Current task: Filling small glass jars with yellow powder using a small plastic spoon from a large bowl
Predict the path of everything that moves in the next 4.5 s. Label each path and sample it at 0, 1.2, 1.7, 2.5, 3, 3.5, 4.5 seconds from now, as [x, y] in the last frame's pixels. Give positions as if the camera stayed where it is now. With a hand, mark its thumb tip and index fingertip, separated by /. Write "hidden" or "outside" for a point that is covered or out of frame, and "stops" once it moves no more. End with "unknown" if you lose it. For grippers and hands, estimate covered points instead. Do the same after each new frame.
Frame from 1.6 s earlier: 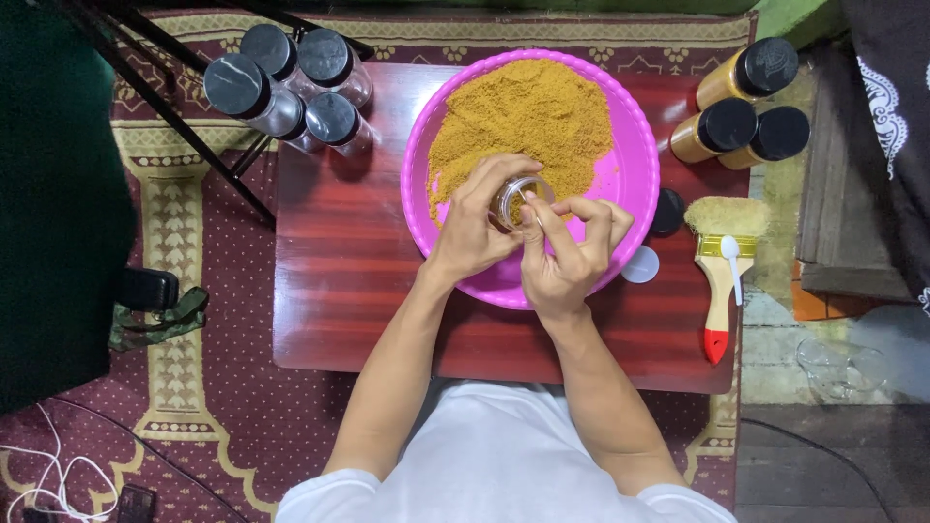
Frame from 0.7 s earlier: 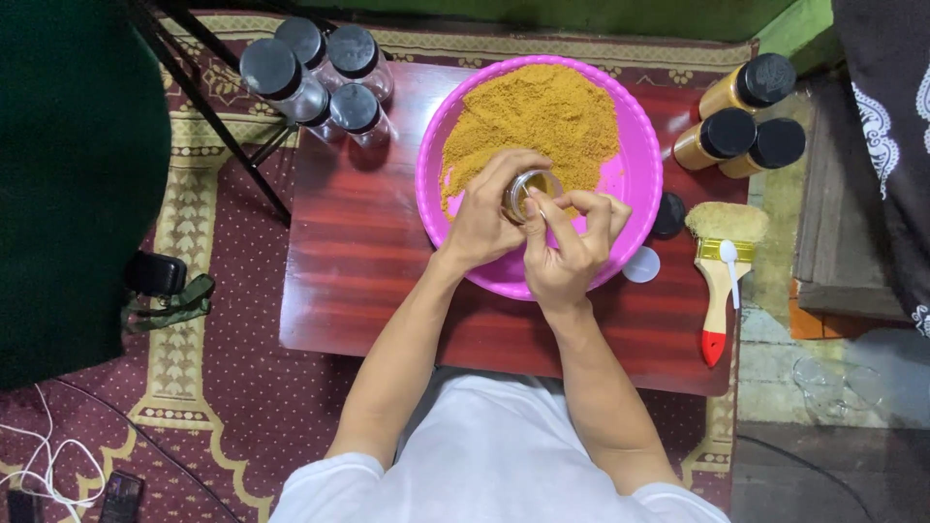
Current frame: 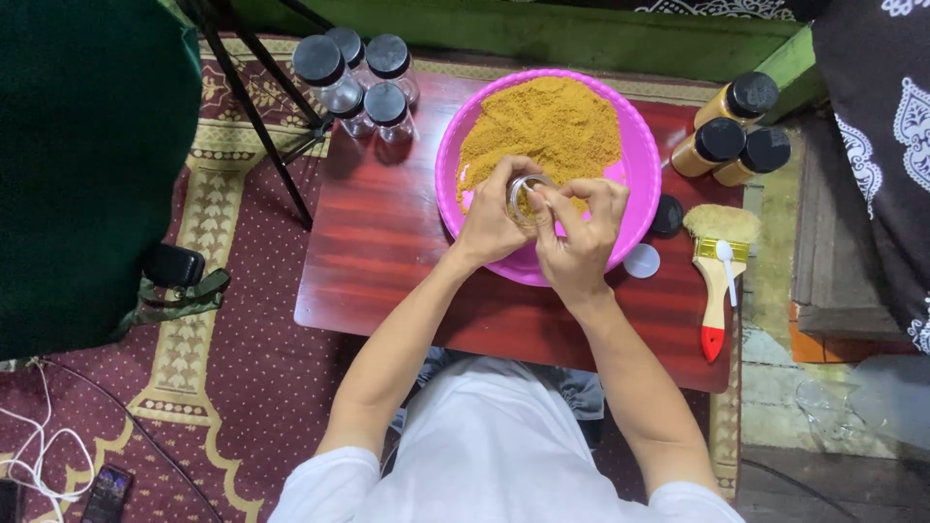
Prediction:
small white plastic spoon: [535, 195] [527, 194] [526, 193] [518, 199] [514, 203] [516, 202] [531, 193]
right hand: [532, 190]/[533, 189] [523, 191]/[524, 188] [528, 195]/[527, 192] [517, 197]/[519, 195] [512, 204]/[515, 204] [518, 202]/[521, 202] [531, 198]/[535, 196]

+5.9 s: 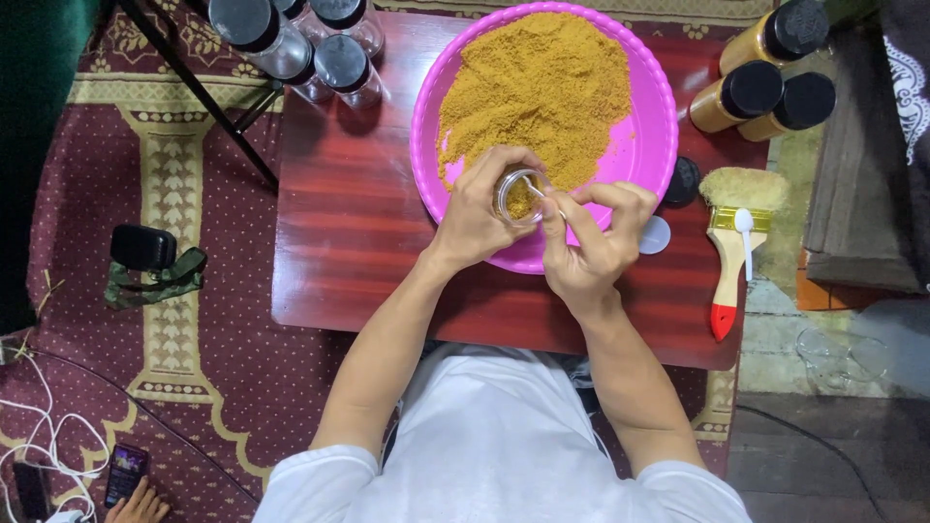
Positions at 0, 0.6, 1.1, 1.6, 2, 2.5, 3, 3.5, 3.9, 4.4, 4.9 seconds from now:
small white plastic spoon: [541, 195] [540, 197] [535, 199] [524, 206] [523, 212] [543, 217] [550, 217] [550, 213] [532, 220] stops
right hand: [541, 195]/[546, 191] [539, 199]/[542, 191] [537, 203]/[544, 200] [523, 205]/[528, 203] [518, 209]/[522, 206] [543, 213]/[546, 210] [554, 213]/[555, 211] [562, 209]/[560, 210] [529, 216]/[532, 216] stops

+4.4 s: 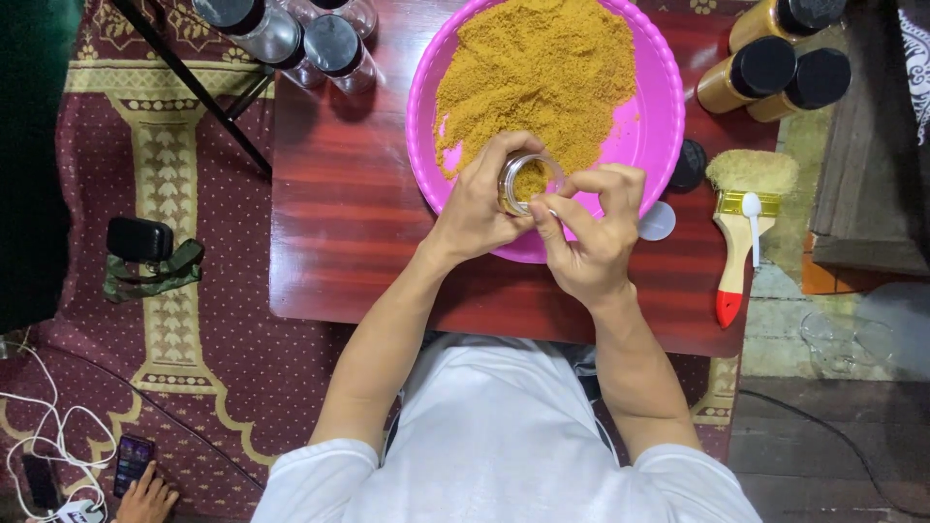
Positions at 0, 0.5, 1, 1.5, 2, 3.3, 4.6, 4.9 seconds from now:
small white plastic spoon: [533, 206] [532, 208] [541, 209] [552, 204] [533, 204] [553, 197] [555, 192] [545, 189]
right hand: [529, 200]/[536, 204] [531, 203]/[538, 203] [538, 208]/[546, 207] [557, 203]/[562, 202] [536, 202]/[539, 201] [557, 195]/[562, 199] [553, 192]/[558, 191] [541, 183]/[548, 187]

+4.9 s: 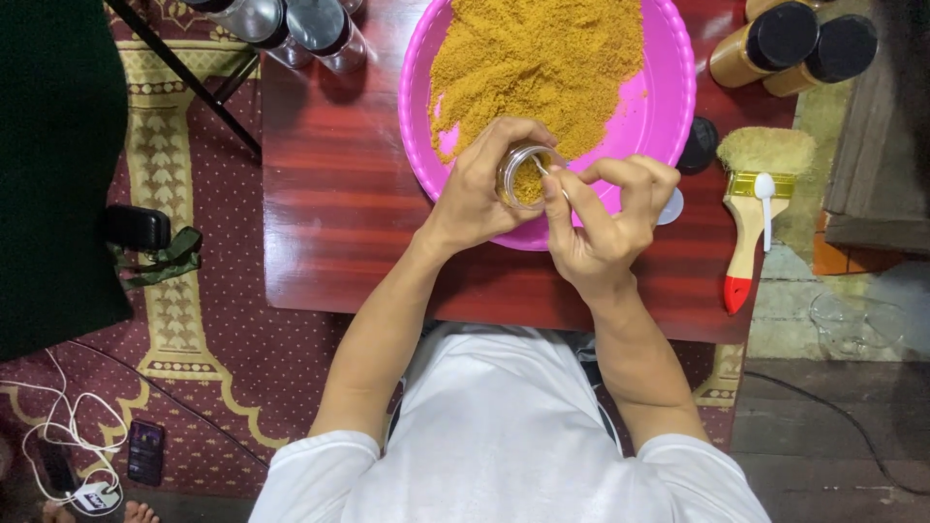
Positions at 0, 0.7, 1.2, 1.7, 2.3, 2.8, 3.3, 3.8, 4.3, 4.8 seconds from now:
small white plastic spoon: [548, 176] [559, 183] [542, 185] [538, 185] [531, 192] [526, 196] [531, 203] [543, 210] [559, 199] [552, 201]
right hand: [544, 170]/[551, 174] [558, 182]/[566, 184] [544, 178]/[551, 186] [541, 179]/[546, 183] [533, 189]/[538, 193] [530, 191]/[535, 195] [533, 197]/[536, 199] [545, 202]/[547, 207] [562, 195]/[568, 195] [553, 194]/[561, 199]

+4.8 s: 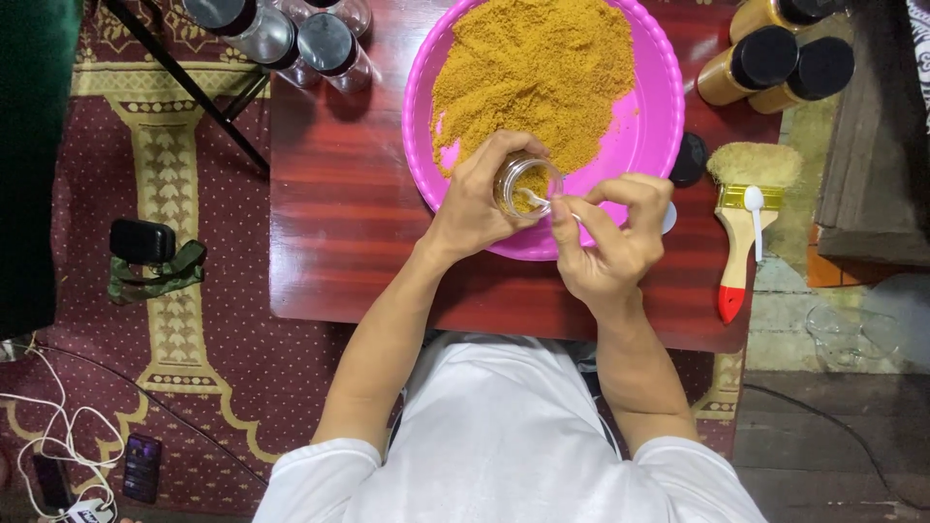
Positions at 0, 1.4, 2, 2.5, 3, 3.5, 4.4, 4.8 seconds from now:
open clear jar with yellow powder: [526, 186] [529, 187] [527, 183] [528, 186] [514, 161] [520, 74] stops
small white plastic spoon: [549, 205] [548, 186] [558, 203] [566, 202] [625, 147] [653, 45] [617, 45] [626, 48]
left hand: [558, 202]/[541, 150] [560, 202]/[545, 151] [546, 199]/[541, 146] [552, 201]/[543, 150] [557, 178]/[529, 122] [564, 95]/[529, 27] [548, 80]/[525, 21] [552, 86]/[526, 27]
right hand: [550, 198]/[558, 203] [546, 184]/[556, 189] [557, 212]/[564, 203] [573, 207]/[573, 203] [660, 133]/[647, 137] [687, 15]/[671, 50] [625, 29]/[629, 57] [634, 31]/[635, 63]

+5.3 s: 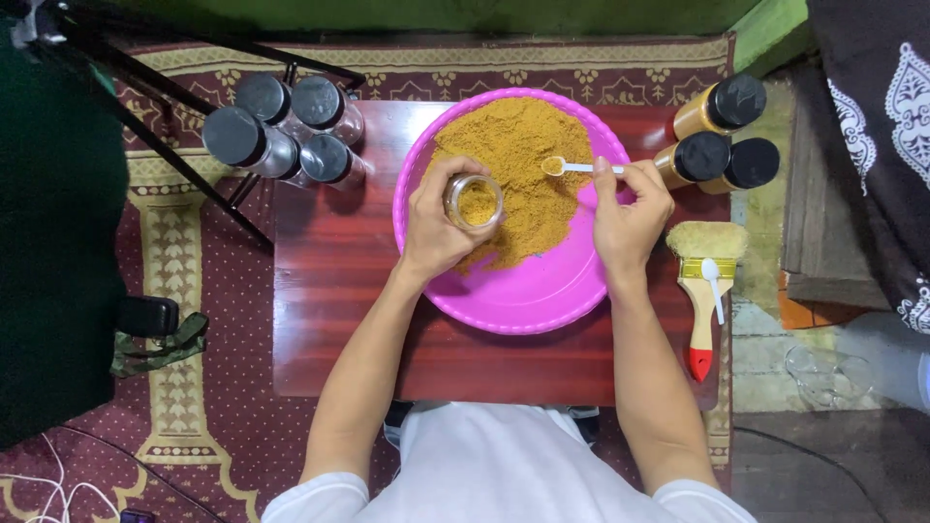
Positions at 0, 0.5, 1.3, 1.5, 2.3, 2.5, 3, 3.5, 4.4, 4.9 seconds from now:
open clear jar with yellow powder: [474, 202] [480, 237] [491, 262] [487, 263] [480, 251] [481, 226] [467, 192] [475, 196] [485, 209] [508, 240]
small white plastic spoon: [578, 167] [551, 225] [514, 285] [505, 291] [572, 209] [570, 197] [588, 181] [569, 187] [597, 187] [586, 219]
left hand: [507, 215]/[479, 169] [516, 251]/[490, 204] [513, 282]/[500, 237] [516, 282]/[500, 237] [516, 269]/[489, 217] [521, 244]/[491, 194] [509, 191]/[466, 152] [513, 200]/[476, 161] [520, 218]/[493, 172] [536, 259]/[527, 206]
right hand: [599, 156]/[591, 181] [579, 212]/[570, 238] [513, 281]/[528, 290] [511, 291]/[519, 299] [588, 201]/[591, 213] [584, 190]/[585, 200] [605, 173]/[598, 194] [576, 183]/[579, 196] [621, 180]/[606, 195] [618, 210]/[604, 226]

